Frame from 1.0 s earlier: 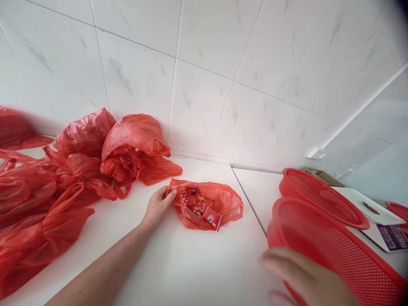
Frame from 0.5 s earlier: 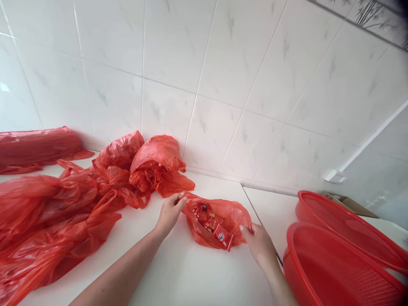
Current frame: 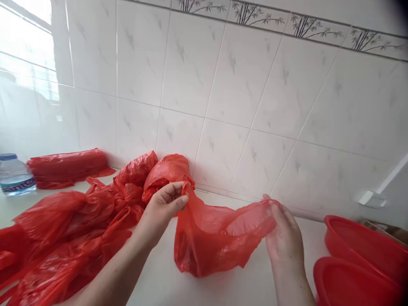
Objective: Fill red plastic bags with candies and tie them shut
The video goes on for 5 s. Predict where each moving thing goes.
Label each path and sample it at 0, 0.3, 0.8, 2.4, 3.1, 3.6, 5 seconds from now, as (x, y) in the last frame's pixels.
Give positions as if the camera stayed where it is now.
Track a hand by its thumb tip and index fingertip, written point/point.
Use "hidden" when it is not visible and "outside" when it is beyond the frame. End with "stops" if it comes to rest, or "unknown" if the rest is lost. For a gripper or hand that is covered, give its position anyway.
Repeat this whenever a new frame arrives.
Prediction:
red plastic bag with candies: (214, 242) (204, 266) (209, 276) (209, 270) (164, 247) (93, 217) (93, 217)
red plastic bag: (186, 202) (186, 202) (186, 202) (186, 202) (186, 202) (186, 202) (197, 214)
left hand: (188, 195)/(188, 189) (191, 214)/(196, 223) (213, 242)/(218, 230) outside (156, 227)/(181, 223) (161, 208)/(171, 197) (171, 201)/(180, 193)
right hand: (274, 203)/(272, 202) (253, 208)/(238, 210) (215, 217)/(218, 243) (220, 229)/(218, 227) (223, 229)/(221, 228) (221, 229)/(219, 228) (219, 228)/(215, 227)

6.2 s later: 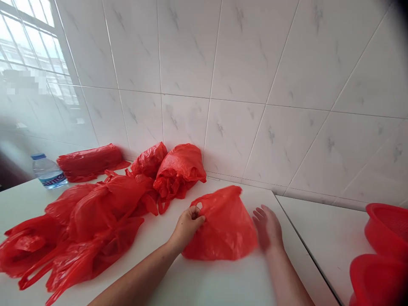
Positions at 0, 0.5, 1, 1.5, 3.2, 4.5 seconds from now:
red plastic bag: (221, 226) (210, 212) (217, 207) (223, 220) (214, 248) (220, 235)
left hand: (203, 218)/(201, 220) (205, 217)/(212, 214) (194, 215)/(196, 198) (203, 224)/(205, 212) (196, 241)/(211, 225) (228, 281)/(226, 284)
right hand: (264, 206)/(260, 208) (207, 227)/(209, 216) (251, 207)/(248, 209) (250, 211)/(251, 216) unknown

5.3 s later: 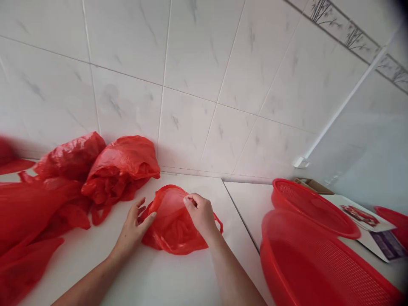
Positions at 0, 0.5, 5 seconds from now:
red plastic bag: (175, 223) (177, 221) (177, 193)
left hand: (154, 210)/(146, 198) (156, 212)/(149, 200) (159, 218)/(152, 196)
right hand: (186, 199)/(183, 204) (195, 188)/(195, 182) unknown

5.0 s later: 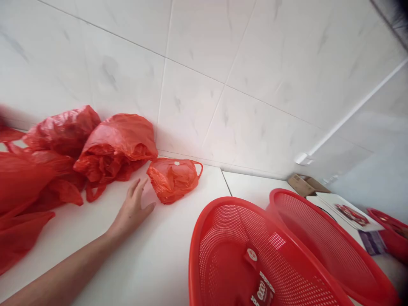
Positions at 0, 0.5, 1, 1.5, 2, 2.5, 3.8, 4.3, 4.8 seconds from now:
red plastic bag: (173, 178) (174, 180) (179, 189) (171, 209) (179, 206) stops
red plastic colander basket: hidden hidden (298, 247) (266, 229) stops
handful of wrapped candies: (263, 291) (263, 291) (263, 291) (272, 231) (258, 215) (243, 196) (178, 210) stops
left hand: (153, 201)/(147, 178) (160, 202)/(160, 178) (147, 202)/(154, 206) (142, 217)/(143, 191) (147, 220)/(154, 199) (145, 222)/(157, 201) (148, 218)/(157, 199) stops

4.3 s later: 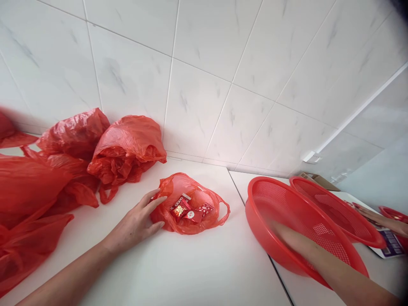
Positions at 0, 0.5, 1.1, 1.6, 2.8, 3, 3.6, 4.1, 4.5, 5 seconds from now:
red plastic bag: (188, 206) (191, 206) (188, 207) (190, 205) (201, 204) (199, 208) (194, 225) (199, 232) (198, 229) (197, 228)
left hand: (161, 220)/(168, 199) (159, 220)/(168, 199) (158, 222)/(165, 196) (165, 189)/(156, 180) (148, 147)/(132, 125) (160, 162)/(160, 139) (169, 171)/(177, 156) (201, 198)/(216, 178) (186, 189)/(194, 194) (186, 191)/(190, 196)

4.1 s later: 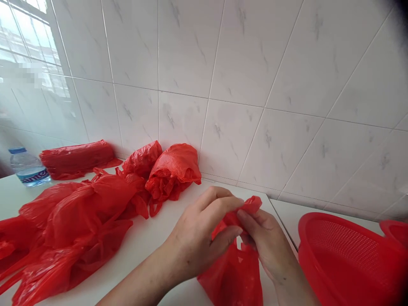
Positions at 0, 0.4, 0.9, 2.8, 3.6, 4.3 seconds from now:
red plastic bag: (233, 268) (232, 264) (231, 262) hidden (57, 214) (57, 214)
left hand: (234, 228)/(249, 209) (219, 214)/(228, 221) (220, 216)/(223, 222) unknown
right hand: (236, 209)/(233, 227) (257, 205)/(231, 208) (238, 214)/(232, 204) (233, 217)/(231, 214) stops

